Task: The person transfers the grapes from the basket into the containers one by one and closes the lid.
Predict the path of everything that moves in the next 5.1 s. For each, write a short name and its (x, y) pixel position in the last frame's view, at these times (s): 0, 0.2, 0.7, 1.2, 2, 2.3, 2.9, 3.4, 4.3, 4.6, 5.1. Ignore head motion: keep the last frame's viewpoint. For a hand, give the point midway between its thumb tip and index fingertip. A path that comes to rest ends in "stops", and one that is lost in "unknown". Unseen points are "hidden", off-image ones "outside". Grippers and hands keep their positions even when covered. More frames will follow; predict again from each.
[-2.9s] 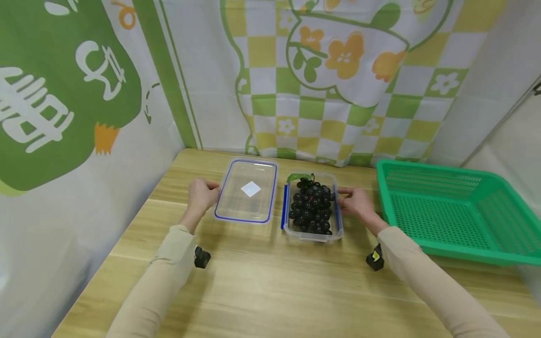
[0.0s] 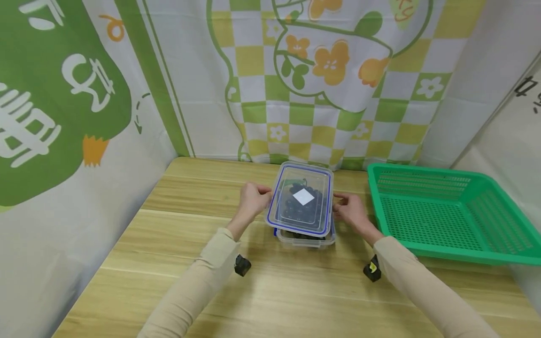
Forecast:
clear plastic lid with blue rim: (302, 198) (303, 198) (308, 191) (313, 183) (311, 169) (308, 167) (307, 177) (305, 191) (305, 204) stops
left hand: (266, 192) (267, 192) (269, 184) (273, 179) (269, 168) (268, 167) (269, 173) (270, 185) (275, 198) (276, 200) (278, 202)
right hand: (327, 198) (329, 190) (330, 187) (334, 183) (332, 178) (332, 176) (329, 184) (326, 194) (321, 202) stops

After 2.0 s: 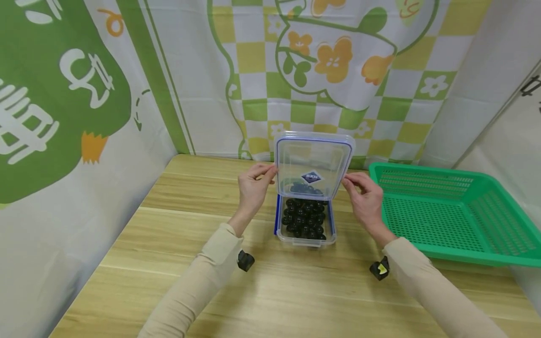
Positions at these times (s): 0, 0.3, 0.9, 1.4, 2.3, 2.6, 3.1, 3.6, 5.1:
clear plastic lid with blue rim: (312, 168) (309, 167) (308, 176) (306, 191) (306, 204) (306, 206) (307, 206) (307, 207) hidden
left hand: (270, 166) (269, 166) (269, 171) (271, 183) (275, 197) (276, 199) stops
right hand: (333, 178) (333, 176) (330, 184) (327, 193) (322, 201) stops

